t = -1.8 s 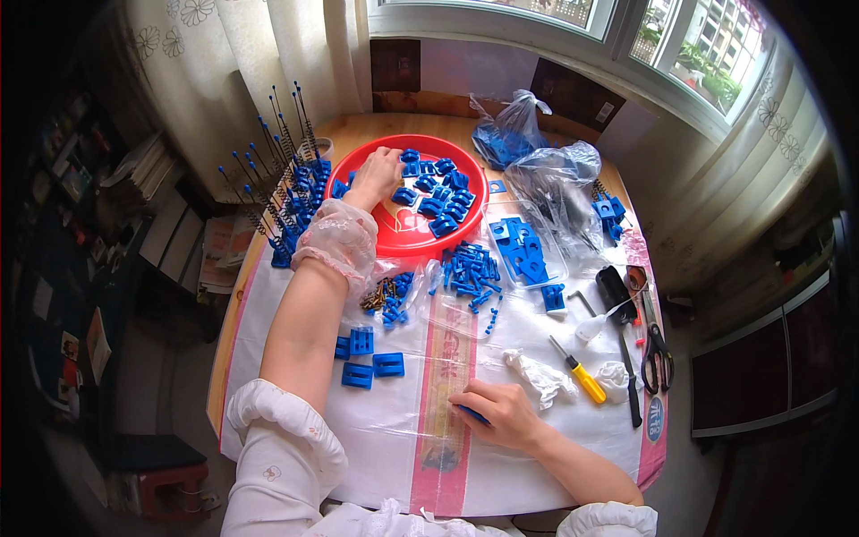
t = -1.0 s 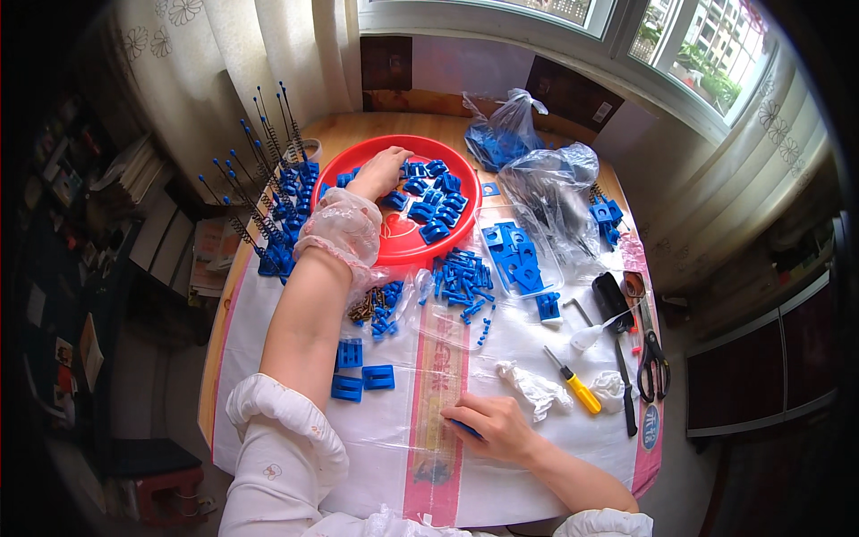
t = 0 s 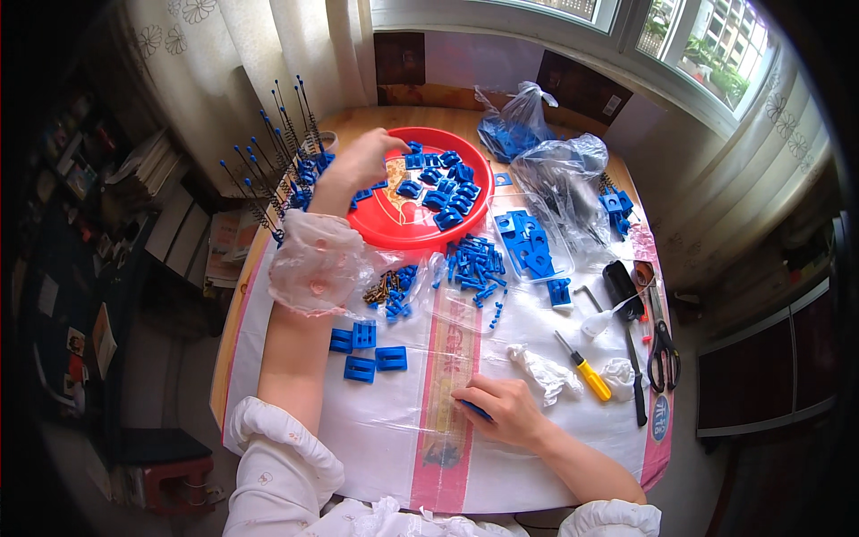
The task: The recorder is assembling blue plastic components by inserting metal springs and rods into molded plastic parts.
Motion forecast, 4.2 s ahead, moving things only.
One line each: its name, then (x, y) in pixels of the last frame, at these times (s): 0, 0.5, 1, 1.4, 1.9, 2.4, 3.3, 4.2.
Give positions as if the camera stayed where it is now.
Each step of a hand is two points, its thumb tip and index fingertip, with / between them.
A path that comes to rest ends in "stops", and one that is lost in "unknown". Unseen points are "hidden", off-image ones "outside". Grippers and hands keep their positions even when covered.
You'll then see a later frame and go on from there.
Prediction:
left hand: (383, 174)/(409, 151) (404, 190)/(435, 172) (414, 175)/(435, 164) (428, 195)/(458, 182) (442, 198)/(450, 180) (438, 210)/(442, 201) (445, 207)/(449, 197) (460, 200)/(468, 188)

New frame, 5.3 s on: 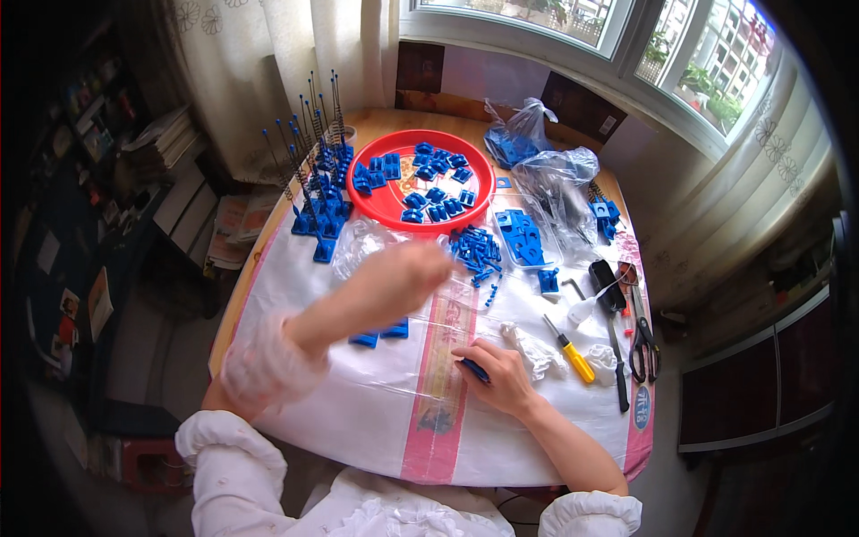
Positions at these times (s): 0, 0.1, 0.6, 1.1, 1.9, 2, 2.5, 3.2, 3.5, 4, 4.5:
blue slotted plastic block: (475, 369) (473, 365) (478, 368) (460, 357) (451, 360) (447, 354) (447, 356) (448, 352) (444, 350) (449, 352) (423, 355)
left hand: (437, 280)/(453, 271) (422, 361)/(435, 353) (435, 390)/(447, 363) (445, 361)/(463, 343) (441, 362)/(460, 350) (437, 352)/(457, 345) (436, 348)/(454, 355) (436, 346)/(452, 351) (432, 342)/(452, 351) (441, 349)/(457, 346) (423, 362)/(429, 339)
right hand: (459, 366)/(460, 355) (457, 363)/(463, 351) (464, 365)/(468, 354) (464, 362)/(474, 315) (455, 370)/(456, 330) (471, 356)/(473, 323) (585, 297)/(582, 280) (510, 174)/(504, 170) (502, 187)/(499, 166) (494, 184)/(502, 171) (506, 161)/(506, 163)

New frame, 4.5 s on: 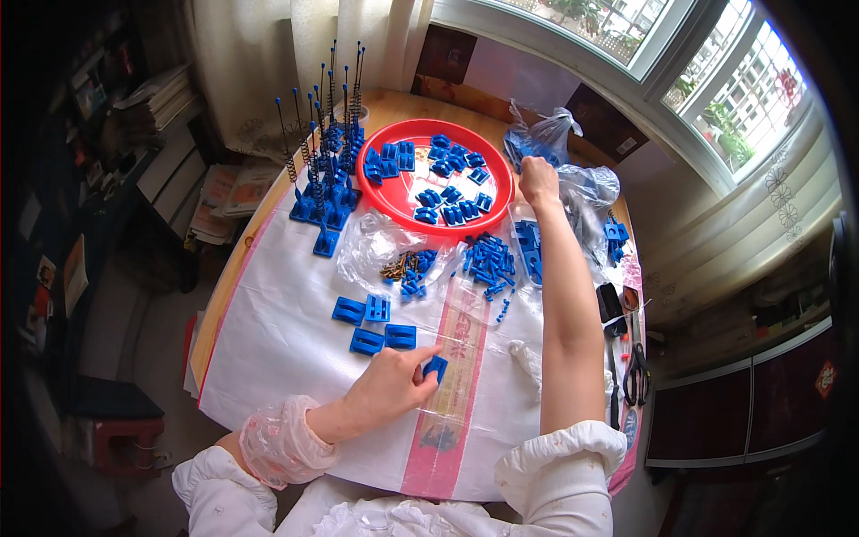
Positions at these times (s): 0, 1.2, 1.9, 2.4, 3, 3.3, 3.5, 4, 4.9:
left hand: (435, 377)/(442, 352) (479, 388)/(482, 381) (486, 386)/(493, 382) (481, 383)/(496, 375) (482, 386)/(493, 384) (483, 388)/(494, 379) (484, 391)/(495, 379) (479, 378)/(487, 375) (486, 384)/(491, 390)
right hand: (530, 170)/(529, 172) (492, 390)/(488, 375) (506, 385)/(502, 392) (507, 381)/(502, 391) (505, 381)/(504, 381) (509, 376)/(507, 383) (511, 375)/(509, 384) (496, 394)/(496, 399) (642, 392)/(644, 394)

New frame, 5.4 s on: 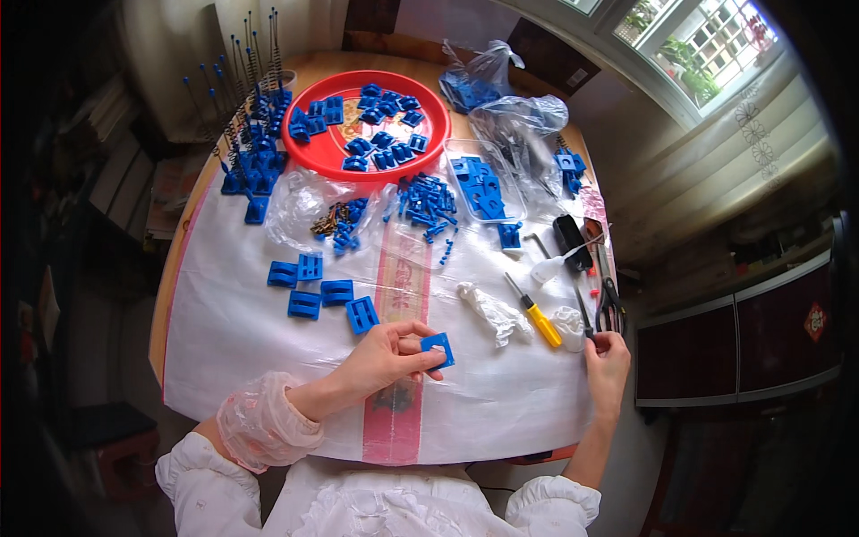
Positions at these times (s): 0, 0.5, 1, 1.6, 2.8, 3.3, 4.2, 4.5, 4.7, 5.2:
blue square plate with round hole: (438, 352) (428, 341) (410, 320) (411, 321) (407, 321) (413, 335) (416, 348) (429, 276) (457, 166) (464, 121)
black-handled knife: (588, 326) (531, 361) (434, 332) (432, 331) (508, 304) (609, 339) (594, 335) stops
left hand: (440, 355)/(441, 343) (433, 343)/(441, 341) (417, 334)/(432, 320) (414, 332)/(425, 327) (412, 326)/(417, 321) (416, 318)/(411, 343) (419, 334)/(411, 359) (408, 311)/(429, 340) (415, 319)/(432, 349) (421, 330)/(434, 361)
right hand: (594, 341)/(599, 339) (529, 369)/(542, 361) (447, 348)/(457, 324) (448, 349)/(456, 332) (513, 328)/(534, 310) (618, 351)/(627, 347) (427, 347)/(431, 329) (437, 281)/(434, 270) (462, 165)/(466, 150) (469, 118)/(463, 110)

